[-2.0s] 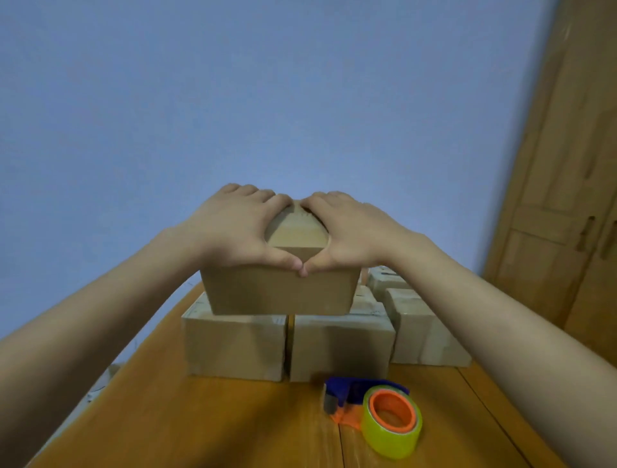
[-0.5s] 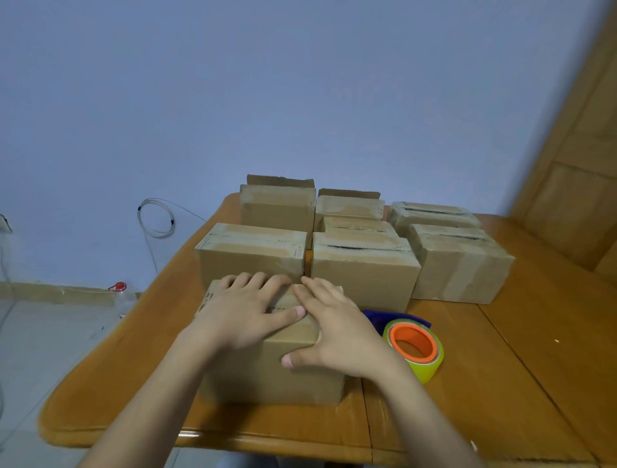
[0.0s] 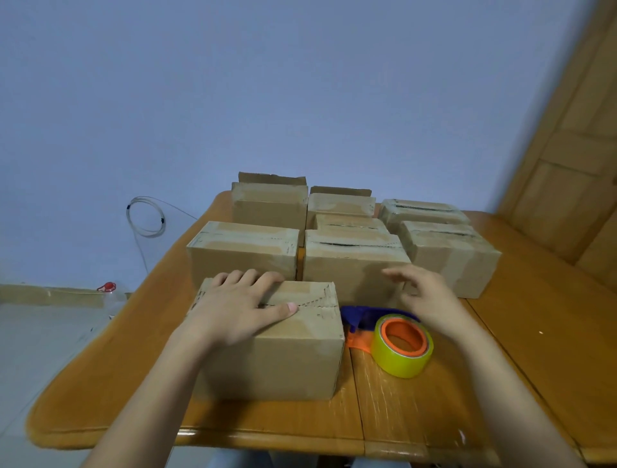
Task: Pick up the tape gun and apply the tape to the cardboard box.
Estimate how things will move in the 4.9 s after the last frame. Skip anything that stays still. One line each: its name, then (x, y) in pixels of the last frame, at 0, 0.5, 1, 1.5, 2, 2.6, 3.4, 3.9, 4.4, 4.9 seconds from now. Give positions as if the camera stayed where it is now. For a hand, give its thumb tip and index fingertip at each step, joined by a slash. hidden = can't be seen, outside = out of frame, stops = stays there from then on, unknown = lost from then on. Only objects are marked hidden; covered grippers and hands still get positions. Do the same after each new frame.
brown cardboard box: (270, 340) (270, 340) (266, 339) (311, 338) (350, 336) stops
blue and orange tape gun with yellow roll: (390, 338) (383, 338) (390, 332) (428, 274) (422, 259) (431, 246) (437, 241) (488, 258) (490, 271) (493, 266)
left hand: (292, 304)/(287, 276) (294, 306)/(287, 276) (265, 310)/(272, 272) (318, 330)/(318, 278) (363, 254)/(362, 220) (371, 229)/(362, 237) (367, 221)/(354, 225) (287, 235)/(278, 236) (290, 249)/(287, 247) (287, 239)/(284, 236)
right hand: (406, 300)/(380, 273) (386, 314)/(355, 293) (400, 319)/(371, 295) (444, 270)/(422, 234) (449, 254)/(407, 217) (447, 239)/(408, 204) (447, 235)/(411, 191) (496, 256)/(469, 214) (500, 271)/(474, 229) (510, 270)/(485, 223)

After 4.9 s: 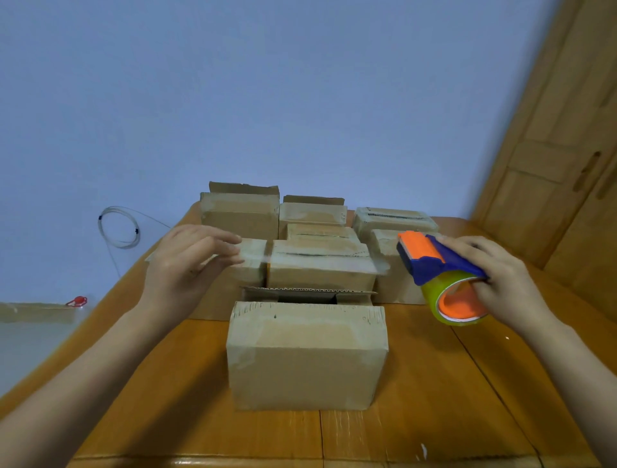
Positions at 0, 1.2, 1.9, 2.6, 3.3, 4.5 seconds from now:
blue and orange tape gun with yellow roll: (444, 277) (441, 283) (439, 271) (420, 308) (429, 305) (413, 308)
left hand: (237, 253)/(236, 250) (260, 260)/(269, 262) (260, 258)/(279, 264) (246, 268)/(252, 264) (253, 274)/(259, 273) (234, 262)/(241, 265)
right hand: (469, 278)/(440, 233) (466, 287)/(438, 243) (458, 278)/(440, 232) (440, 309)/(412, 268) (450, 308)/(421, 265) (433, 304)/(404, 267)

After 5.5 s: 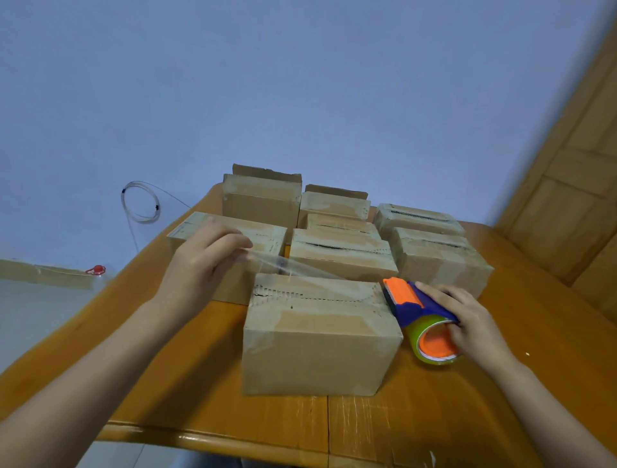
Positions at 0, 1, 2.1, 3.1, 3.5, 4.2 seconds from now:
brown cardboard box: (320, 335) (320, 335) (320, 335) (281, 329) (257, 329) (253, 327)
blue and orange tape gun with yellow roll: (425, 321) (426, 323) (415, 325) (381, 343) (362, 349) (378, 356)
left hand: (243, 244)/(244, 243) (235, 289)/(244, 281) (227, 281)/(236, 266) (268, 281)/(271, 249) (339, 316)/(341, 279) (338, 319)/(341, 282)
right hand: (445, 320)/(422, 275) (448, 320)/(421, 275) (441, 330)/(414, 282) (403, 356)/(392, 300) (382, 361)/(374, 309) (393, 374)/(385, 313)

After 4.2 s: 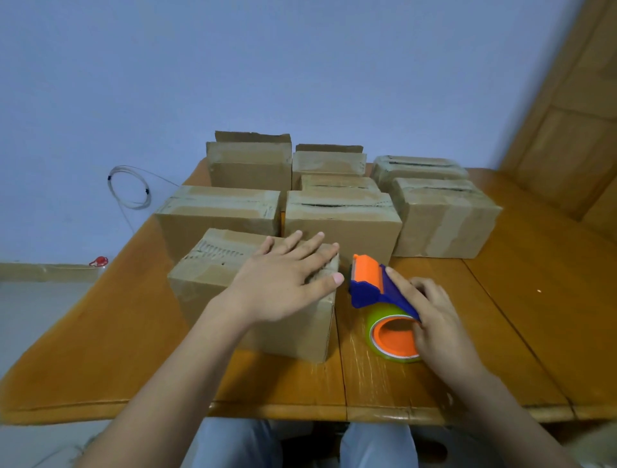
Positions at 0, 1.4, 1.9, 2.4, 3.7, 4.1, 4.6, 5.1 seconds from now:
brown cardboard box: (255, 294) (255, 295) (259, 298) (266, 314) (324, 330) stops
blue and orange tape gun with yellow roll: (388, 309) (409, 293) (420, 268) (417, 241) (410, 228) (409, 224) (420, 215) (418, 216)
left hand: (341, 274)/(341, 238) (334, 269)/(342, 238) (298, 294)/(329, 255) (308, 294)/(314, 251) (341, 223)/(323, 178) (346, 190)/(337, 191) (341, 185)/(340, 189) (310, 188)/(315, 188)
right hand: (404, 325)/(390, 264) (407, 294)/(384, 247) (450, 263)/(416, 213) (437, 236)/(411, 181) (423, 218)/(398, 162) (418, 212)/(397, 155) (430, 198)/(399, 146) (432, 200)/(395, 156)

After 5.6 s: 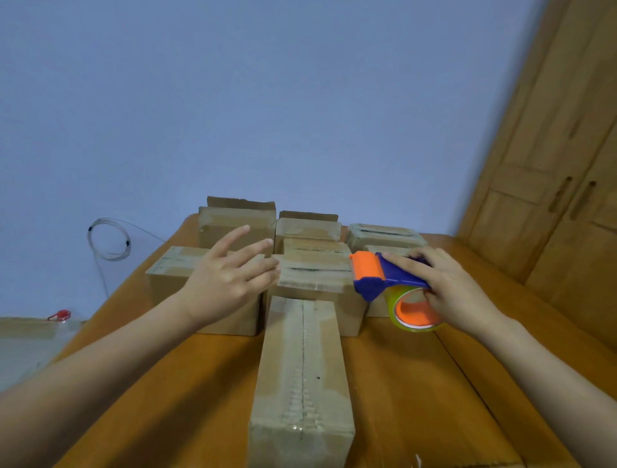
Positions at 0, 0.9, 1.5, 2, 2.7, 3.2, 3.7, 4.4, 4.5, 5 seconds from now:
brown cardboard box: (302, 388) (302, 388) (302, 388) (302, 388) (302, 388) (279, 396) (205, 395) (199, 380) stops
blue and orange tape gun with yellow roll: (400, 290) (381, 301) (379, 305) (373, 320) (367, 329) (362, 337) (322, 371) (309, 373) (310, 374) (308, 382)
left hand: (265, 264)/(272, 267) (255, 280)/(268, 280) (249, 288)/(269, 284) (259, 295)/(269, 291) (275, 329)/(270, 291) (303, 296)/(294, 299) (262, 363)/(275, 315) (262, 352)/(288, 303) (261, 349)/(288, 302) (270, 343)/(288, 306)
right hand: (412, 281)/(385, 247) (384, 295)/(361, 266) (379, 295)/(358, 268) (383, 311)/(362, 280) (380, 329)/(367, 287) (377, 340)/(364, 294) (342, 376)/(338, 322) (301, 418)/(323, 350) (301, 420)/(319, 354) (311, 417)/(316, 350)

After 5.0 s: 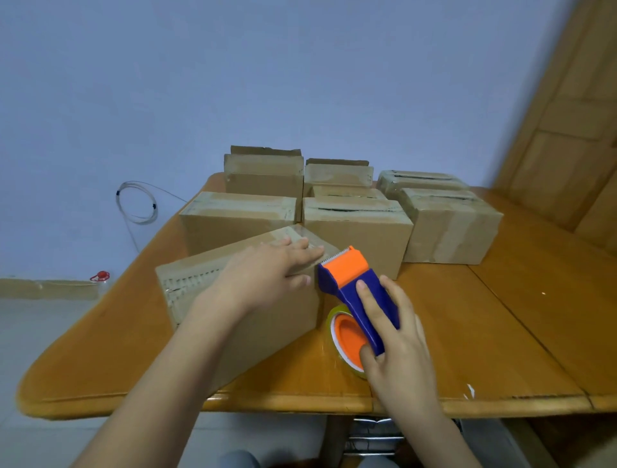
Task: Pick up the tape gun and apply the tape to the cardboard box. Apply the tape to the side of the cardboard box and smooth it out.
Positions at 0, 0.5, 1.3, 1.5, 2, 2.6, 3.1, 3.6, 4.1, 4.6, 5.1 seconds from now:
brown cardboard box: (243, 309) (242, 308) (246, 304) (245, 303) (247, 304) (248, 302) (245, 296) (234, 290) stops
blue and orange tape gun with yellow roll: (356, 311) (368, 330) (373, 342) (371, 346) (366, 332) (388, 346) (420, 320) (408, 314) stops
left hand: (313, 272)/(330, 237) (311, 272)/(329, 238) (310, 276)/(328, 241) (309, 275)/(329, 241) (324, 252)/(324, 229) (330, 254)/(315, 240) (321, 259)/(315, 245) (307, 266)/(315, 250) (306, 293)/(307, 251) (295, 253)/(308, 235) (297, 254)/(309, 234)
right hand: (357, 347)/(366, 275) (367, 360)/(374, 297) (361, 361)/(389, 300) (360, 358)/(387, 299) (362, 326)/(343, 268) (371, 322)/(334, 286) (425, 312)/(392, 267) (413, 307)/(397, 293) (340, 285)/(326, 240) (322, 310)/(316, 257) (315, 317)/(309, 260)

